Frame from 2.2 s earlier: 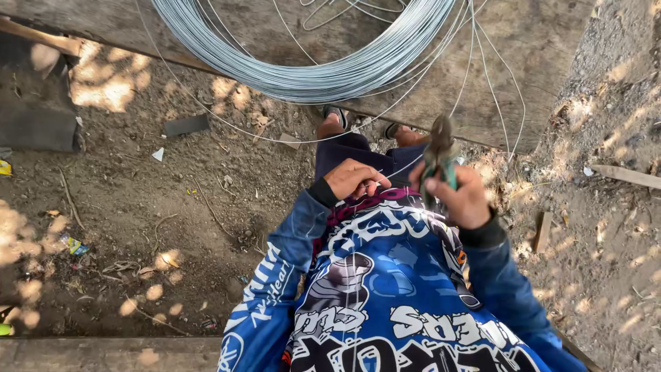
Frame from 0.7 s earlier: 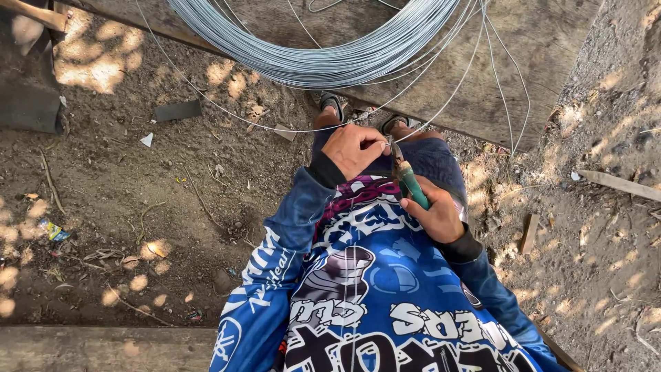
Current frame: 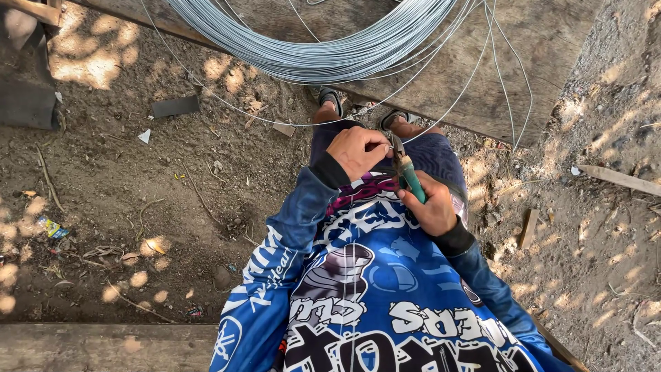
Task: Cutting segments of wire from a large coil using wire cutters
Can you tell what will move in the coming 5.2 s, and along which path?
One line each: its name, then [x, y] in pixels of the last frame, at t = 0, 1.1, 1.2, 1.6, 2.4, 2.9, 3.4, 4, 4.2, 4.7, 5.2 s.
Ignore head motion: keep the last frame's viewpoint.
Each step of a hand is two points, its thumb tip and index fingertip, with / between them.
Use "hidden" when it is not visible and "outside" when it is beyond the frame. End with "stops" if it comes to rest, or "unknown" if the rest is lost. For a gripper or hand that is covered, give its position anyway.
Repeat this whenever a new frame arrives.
green-handled wire cutters: [407, 170] [407, 167] [407, 167] [406, 168] [415, 156] [411, 154] [406, 157] [412, 156] [412, 152] [407, 151] [410, 156]
loose end of the coiled wire: [421, 133] [422, 132] [423, 132] [364, 93] hidden hidden hidden hidden hidden [359, 90] [409, 132]
short bent wire piece: hidden hidden hidden [384, 147] [385, 144] outside hidden hidden hidden hidden hidden
left hand: [387, 146]/[389, 154] [389, 145]/[387, 156] [389, 145]/[388, 156] [386, 144]/[388, 155] [386, 135]/[397, 138] outside outside unknown
right hand: [396, 189]/[408, 198] [396, 185]/[396, 186] [397, 184]/[397, 186] [395, 186]/[395, 181] [402, 172]/[400, 171] [400, 173]/[399, 171] [398, 172]/[394, 171] [403, 168]/[398, 166] [404, 166]/[399, 164] [394, 164]/[392, 167] [399, 161]/[396, 164]

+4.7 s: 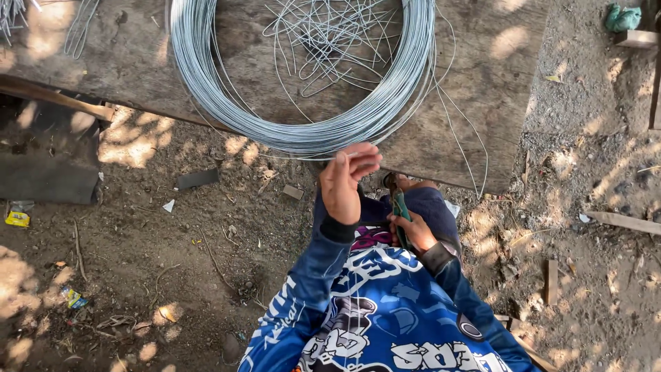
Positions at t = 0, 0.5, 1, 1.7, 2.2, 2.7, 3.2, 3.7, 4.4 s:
green-handled wire cutters: [399, 206] [402, 210] [403, 207] [397, 211] [393, 210] [382, 211] [382, 212] [384, 211] [387, 217]
loose end of the coiled wire: [346, 157] [391, 187] [370, 190] [361, 194] stops
left hand: [340, 155]/[368, 149] [377, 193]/[396, 188] [338, 190]/[359, 190] [332, 194]/[354, 194] [323, 198]/[347, 199] [328, 197]/[350, 197] [328, 197]/[354, 198] [323, 197]/[351, 197] [322, 193]/[351, 197]
right hand: [389, 218]/[388, 221] [393, 215]/[391, 218] [390, 215]/[389, 213] [385, 233]/[380, 205] [384, 226]/[379, 198] [374, 226]/[370, 200] [376, 226]/[371, 211] [376, 225]/[372, 204] [378, 234]/[370, 223]

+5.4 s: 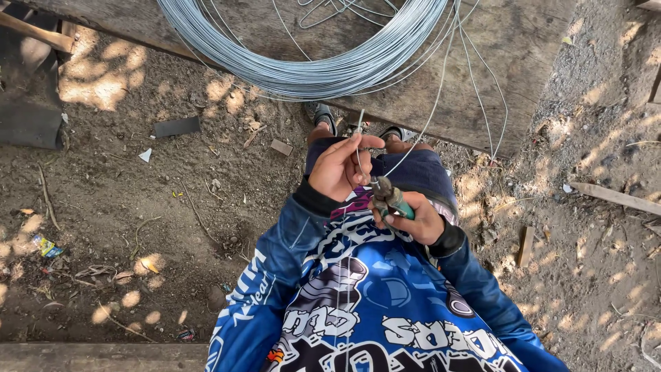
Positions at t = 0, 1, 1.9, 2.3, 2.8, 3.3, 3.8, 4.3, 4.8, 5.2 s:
green-handled wire cutters: [391, 198] [377, 201] [413, 169] [408, 171] [408, 172] [406, 172] [406, 175] stops
loose end of the coiled wire: [380, 179] [368, 176] [382, 145] [393, 157] [395, 154] stops
left hand: [357, 136]/[379, 140] [393, 121]/[413, 132] [368, 137]/[381, 161] [376, 158]/[388, 176] [377, 161]/[388, 177] [375, 162]/[385, 178] stops
right hand: [387, 216]/[374, 200] [367, 219]/[364, 212] [410, 192]/[411, 173] [403, 188]/[404, 165] [403, 189]/[405, 167] [402, 189]/[403, 167] [403, 191]/[403, 165] stops

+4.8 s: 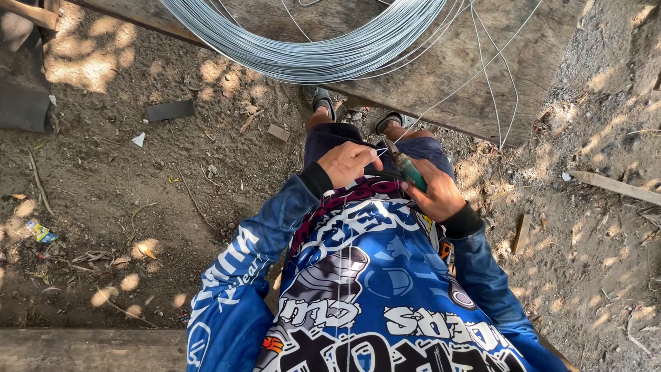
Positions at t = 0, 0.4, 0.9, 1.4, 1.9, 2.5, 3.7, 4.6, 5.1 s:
left hand: [375, 153]/[381, 169] [375, 153]/[382, 169] [376, 155]/[383, 172] [379, 168]/[375, 154] [381, 160]/[375, 144] [382, 157]/[374, 151] stops

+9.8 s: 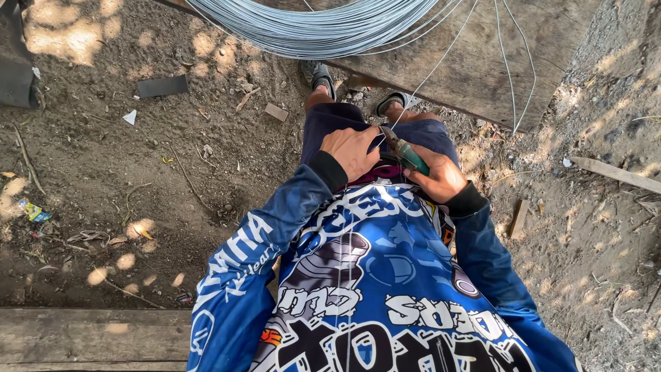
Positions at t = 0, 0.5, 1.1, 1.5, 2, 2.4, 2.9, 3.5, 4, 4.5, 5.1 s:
green-handled wire cutters: [405, 152] [405, 152] [406, 150] [405, 150] [404, 152] [401, 148] [395, 147] [399, 151] [397, 148] [429, 148] [449, 131]
loose end of the coiled wire: [397, 122] [397, 121] [398, 121] [398, 120] [398, 121] [400, 119] [399, 119] [397, 121] [392, 118] [392, 108] [421, 167]
left hand: [376, 149]/[376, 129] [377, 149]/[377, 131] [378, 148]/[372, 142] [377, 147]/[372, 140] [377, 149]/[375, 139] [375, 147]/[377, 124] [373, 147]/[373, 131] [374, 146]/[373, 125] [369, 147]/[372, 123] [377, 144]/[378, 126] [400, 202]/[403, 198]
right hand: [402, 173]/[398, 145] [399, 172]/[395, 143] [400, 173]/[397, 145] [402, 172]/[398, 146] [394, 180]/[396, 170] [393, 170]/[398, 162] [394, 168]/[397, 163] [392, 171]/[392, 159] [392, 169]/[391, 138] [413, 164]/[417, 153] [436, 137]/[443, 123]

